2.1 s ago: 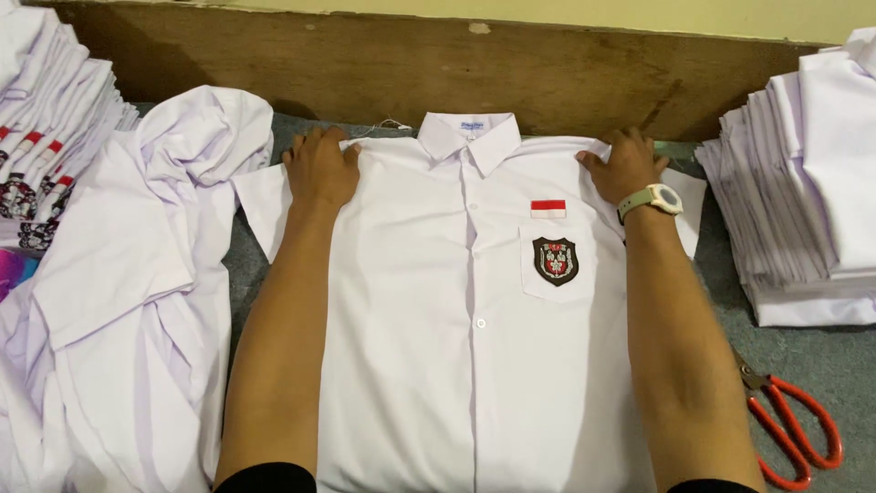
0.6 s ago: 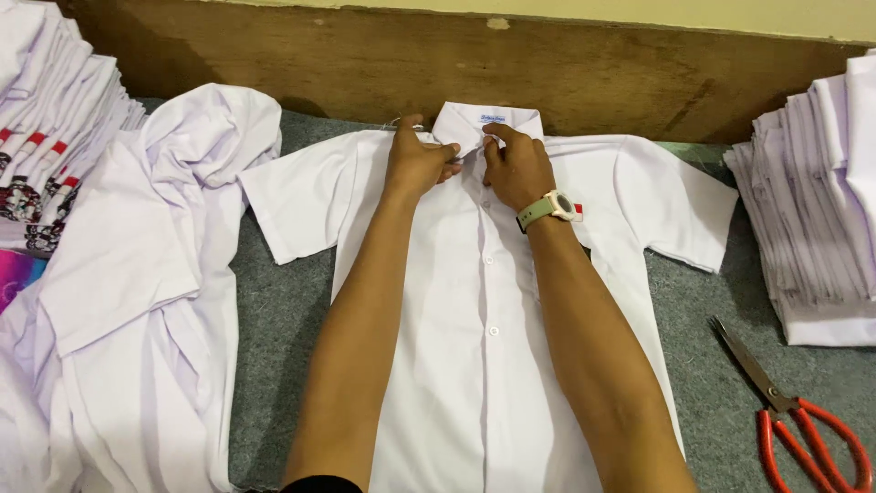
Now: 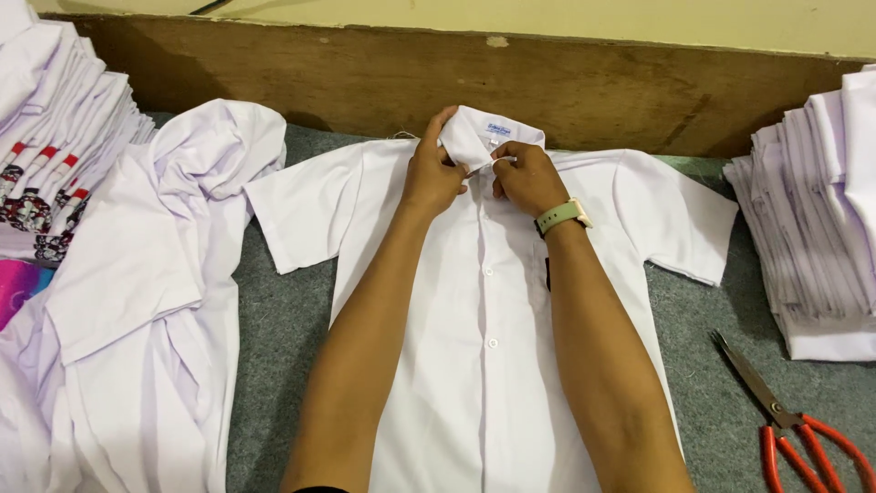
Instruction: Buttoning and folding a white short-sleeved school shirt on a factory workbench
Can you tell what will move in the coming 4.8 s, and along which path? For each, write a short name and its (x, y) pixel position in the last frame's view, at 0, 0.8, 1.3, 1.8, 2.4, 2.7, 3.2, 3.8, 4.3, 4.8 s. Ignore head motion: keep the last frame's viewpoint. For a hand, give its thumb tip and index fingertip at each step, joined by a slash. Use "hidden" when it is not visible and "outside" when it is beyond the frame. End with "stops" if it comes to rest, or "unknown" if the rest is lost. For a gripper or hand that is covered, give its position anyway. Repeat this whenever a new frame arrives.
left hand: (468, 170)/(457, 111) (473, 175)/(446, 102) (456, 133)/(450, 118) (455, 136)/(455, 130) (467, 136)/(462, 123) (471, 134)/(470, 132) (435, 141)/(466, 132) (455, 136)/(457, 120) (440, 156)/(458, 138) (441, 144)/(456, 132)
right hand: (498, 166)/(487, 166) (501, 163)/(488, 165) (485, 171)/(485, 169) (529, 141)/(541, 130) (522, 143)/(532, 147) (513, 149)/(532, 145) (543, 147)/(534, 141) (539, 144)/(535, 134) (535, 159)/(534, 135) (547, 155)/(537, 138)

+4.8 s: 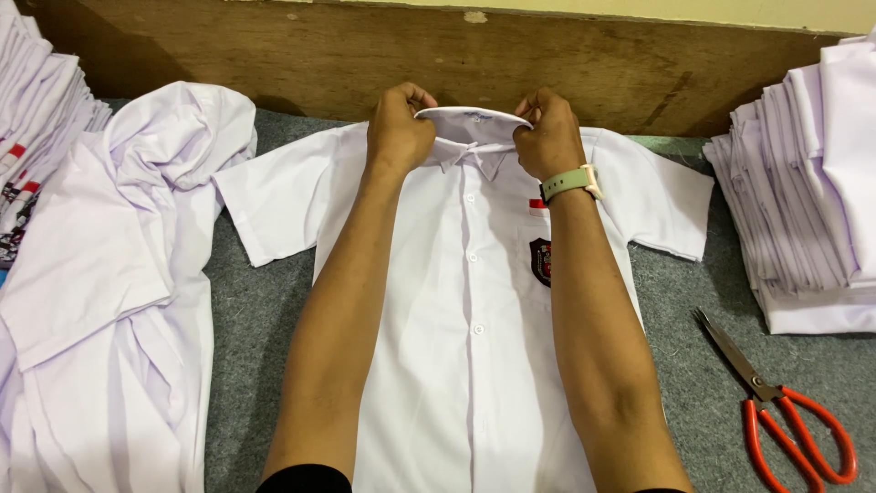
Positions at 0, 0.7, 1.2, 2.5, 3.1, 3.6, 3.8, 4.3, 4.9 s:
left hand: (419, 125)/(435, 113) (435, 102)/(435, 106) (426, 101)/(436, 96) (461, 163)/(444, 140) (460, 158)/(453, 139) (462, 141)/(453, 127) (462, 137)/(455, 127) (467, 146)/(449, 135) (457, 169)/(450, 128)
right hand: (528, 136)/(518, 118) (500, 122)/(481, 123) (473, 153)/(462, 158) (474, 144)/(464, 138) (478, 142)/(469, 140) (480, 142)/(473, 140) (468, 146)/(469, 148) (480, 147)/(473, 153) (480, 134)/(467, 129)

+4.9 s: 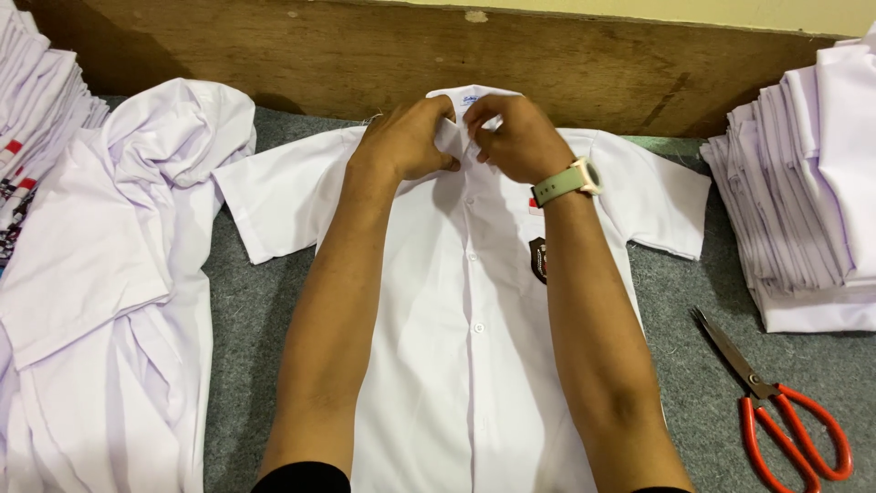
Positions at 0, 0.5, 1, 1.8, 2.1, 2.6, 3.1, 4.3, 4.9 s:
white short-sleeved school shirt: (476, 318) (477, 318) (474, 319) (473, 314) (476, 306) stops
left hand: (458, 167)/(451, 127) (485, 126)/(480, 132) (478, 116)/(477, 126) (390, 130)/(387, 123) (388, 91)/(380, 102) (387, 100)/(373, 84) (452, 320)/(455, 297) (480, 411)/(473, 390) (480, 409)/(476, 395)
right hand: (481, 133)/(468, 128) (500, 144)/(508, 161) (502, 149)/(502, 143) (563, 141)/(566, 127) (586, 121)/(587, 115) (579, 117)/(586, 112) (539, 205)/(539, 191) (519, 397)/(522, 398) (532, 383)/(525, 391)

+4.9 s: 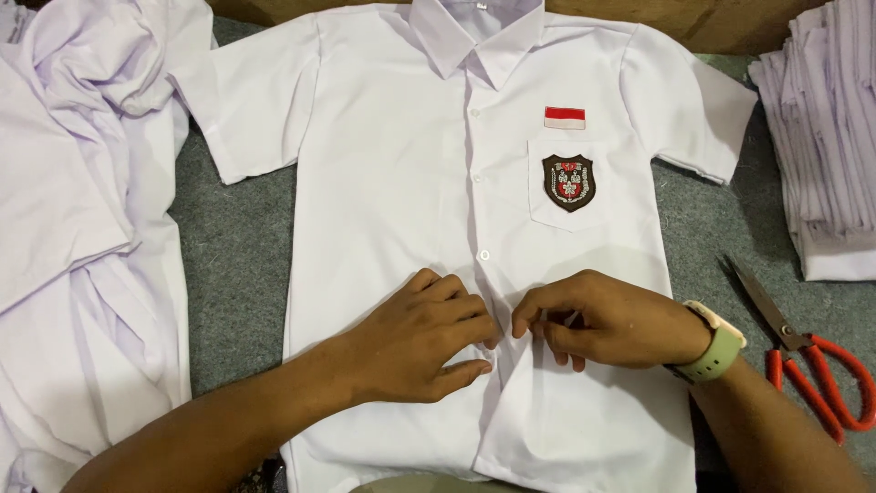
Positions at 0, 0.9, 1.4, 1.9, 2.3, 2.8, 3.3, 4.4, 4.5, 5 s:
left hand: (485, 364)/(480, 349) (494, 361)/(490, 356) (503, 371)/(494, 342) (490, 361)/(492, 351) (490, 364)/(495, 358) (486, 361)/(488, 353) (509, 369)/(498, 354) (519, 359)/(512, 356) (514, 361)/(508, 352) (492, 356)/(494, 342)
right hand: (543, 336)/(535, 344) (525, 354)/(527, 350) (520, 353)/(514, 343) (521, 354)/(516, 339) (526, 349)/(517, 336) (517, 353)/(512, 336) (518, 352)/(514, 333) (521, 351)/(533, 313) (522, 349)/(533, 312) (533, 350)/(511, 349)

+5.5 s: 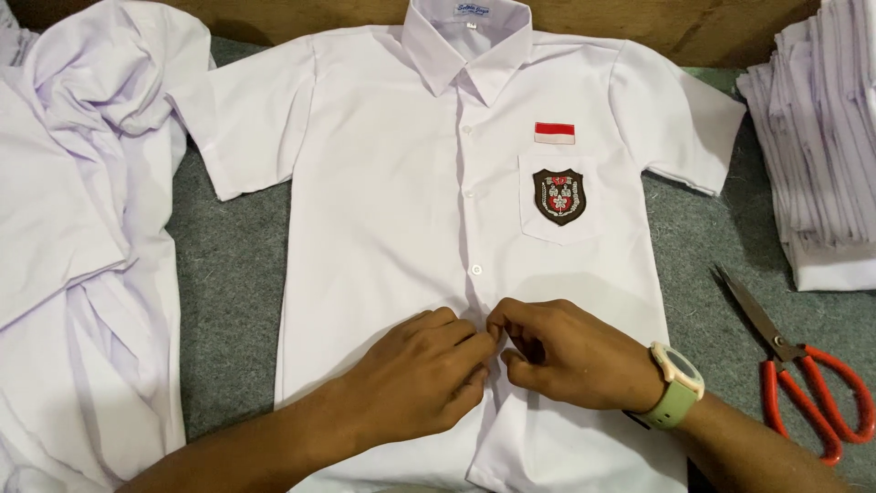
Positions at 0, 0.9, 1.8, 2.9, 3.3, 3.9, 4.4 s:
left hand: (483, 369)/(483, 354) (482, 375)/(486, 372) (470, 362)/(473, 341) (476, 355)/(472, 329) (476, 353)/(471, 329) (476, 350)/(470, 321) (479, 357)/(467, 335)
right hand: (513, 365)/(494, 348) (523, 361)/(492, 357) (495, 350)/(486, 346) (492, 343)/(483, 344) (487, 342)/(481, 342) (486, 340)/(478, 336) (484, 353)/(483, 342)

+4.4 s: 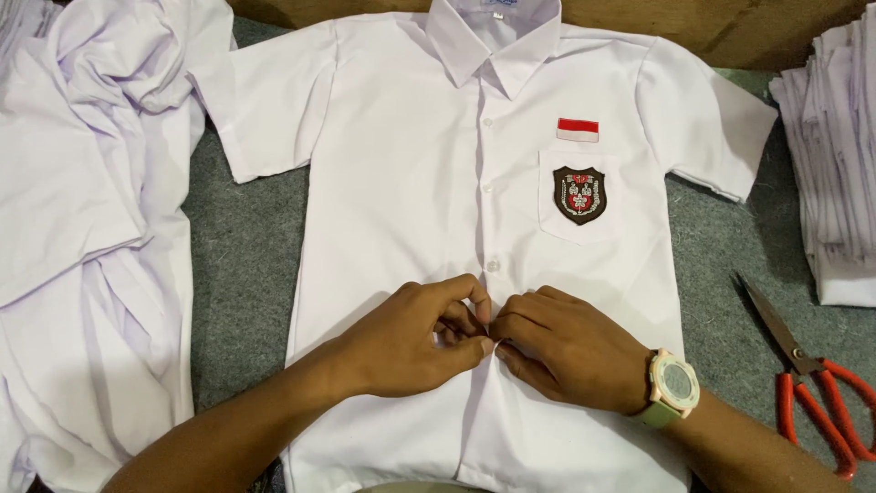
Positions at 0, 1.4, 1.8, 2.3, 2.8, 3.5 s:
left hand: (493, 355)/(482, 331) (483, 356)/(487, 332) (488, 353)/(491, 332) (488, 345)/(484, 324) (484, 351)/(487, 324) (331, 386)/(289, 400)
right hand: (497, 351)/(496, 340) (506, 352)/(498, 348) (504, 351)/(499, 346) (501, 365)/(499, 347) (497, 363)/(498, 347) (652, 422)/(683, 430)

